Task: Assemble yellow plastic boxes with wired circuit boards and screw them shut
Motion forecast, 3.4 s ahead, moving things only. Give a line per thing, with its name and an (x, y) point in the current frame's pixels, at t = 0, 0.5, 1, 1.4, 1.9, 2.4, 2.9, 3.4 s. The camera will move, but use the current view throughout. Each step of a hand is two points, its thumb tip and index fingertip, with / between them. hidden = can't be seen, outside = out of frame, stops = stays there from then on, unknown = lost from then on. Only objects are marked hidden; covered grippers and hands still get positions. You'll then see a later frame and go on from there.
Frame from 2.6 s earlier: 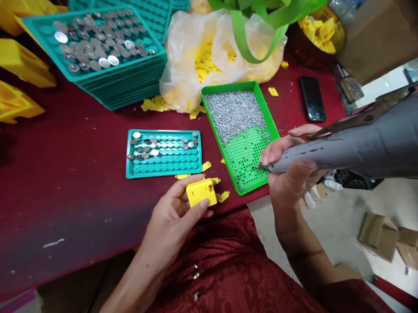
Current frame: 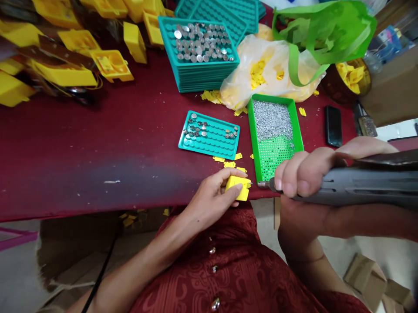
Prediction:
yellow plastic box: (239, 188) (244, 188) (238, 181) (260, 159) (247, 163) (242, 167) (244, 182) (242, 182)
grey electric screwdriver: (353, 187) (362, 189) (396, 173) (412, 165) (404, 164) (396, 163) (388, 162) (385, 155)
left hand: (248, 187)/(247, 179) (254, 181)/(252, 178) (252, 185)/(244, 172) (273, 162)/(265, 152) (263, 164)/(249, 155) (256, 166)/(245, 159) (255, 178)/(247, 172) (255, 179)/(246, 172)

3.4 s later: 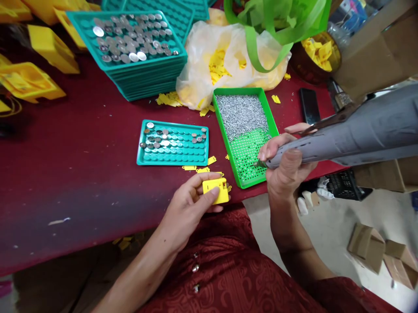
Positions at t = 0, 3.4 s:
left hand: (226, 186)/(221, 177) (90, 260)/(104, 266)

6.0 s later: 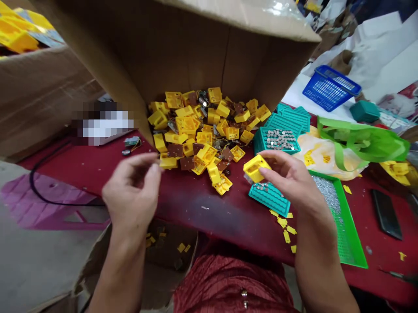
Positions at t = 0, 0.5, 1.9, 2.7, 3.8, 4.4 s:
yellow plastic box: (257, 168) (221, 232) (225, 215) (245, 213) (245, 214) (251, 234)
wired circuit board with buzzer: (249, 180) (230, 215) (236, 204) (242, 194) (248, 195) (263, 208)
right hand: (260, 170)/(258, 159) (234, 250)/(226, 237) (251, 210)/(248, 207) (255, 219)/(251, 215) (276, 214)/(273, 207) (269, 213)/(269, 214)

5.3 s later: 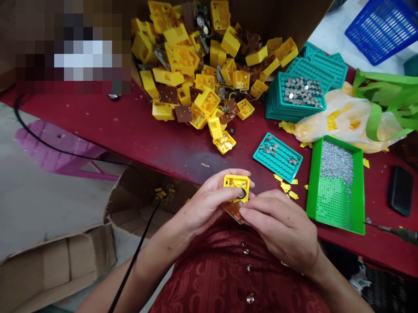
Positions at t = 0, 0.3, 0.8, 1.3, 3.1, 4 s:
grey electric screwdriver: (405, 234) (405, 234) (405, 234) (405, 234) (405, 234) outside
yellow plastic box: (236, 188) (243, 187) (244, 188) (244, 189) (272, 187) (291, 202)
wired circuit board with buzzer: (236, 211) (248, 198) (247, 191) (245, 192) (273, 187) (291, 203)
left hand: (246, 191)/(248, 176) (251, 193)/(251, 175) (257, 205)/(255, 176) (255, 197)/(253, 172) (279, 186)/(274, 170) (302, 201)/(290, 185)
right hand: (249, 218)/(239, 216) (259, 203)/(250, 199) (256, 191)/(249, 189) (254, 188)/(247, 194) unknown

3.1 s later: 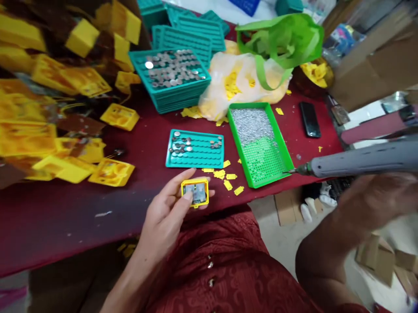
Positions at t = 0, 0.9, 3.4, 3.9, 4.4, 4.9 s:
grey electric screwdriver: (369, 160) (352, 155) hidden hidden (344, 156) (344, 156)
yellow plastic box: (195, 192) (223, 192) (242, 207) (232, 195) (189, 202) (179, 188)
wired circuit board with buzzer: (196, 192) (224, 193) (244, 207) (234, 198) (185, 200) hidden
left hand: (196, 190)/(193, 170) (228, 188)/(221, 173) (247, 202)/(253, 190) (233, 197)/(240, 183) (199, 199)/(201, 179) (172, 181)/(189, 173)

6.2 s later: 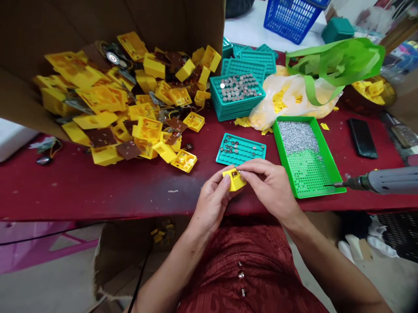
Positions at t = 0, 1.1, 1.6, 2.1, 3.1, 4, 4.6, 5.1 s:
yellow plastic box: (234, 179) (222, 181) (229, 176) (241, 180) (245, 180) (237, 179) stops
small yellow battery cover: hidden hidden hidden hidden hidden hidden (269, 170) (241, 180)
left hand: (233, 174)/(237, 168) (228, 176)/(226, 169) (236, 178)/(231, 164) (248, 185)/(243, 170) (254, 181)/(248, 171) (248, 180)/(241, 170) (246, 182)/(240, 171) (247, 185)/(240, 168)
right hand: (241, 172)/(231, 170) (255, 151)/(251, 153) (234, 170)/(234, 174) (238, 180)/(250, 175) (258, 179)/(254, 180) (266, 176)/(261, 179) (271, 174)/(263, 174) (246, 179)/(244, 179)

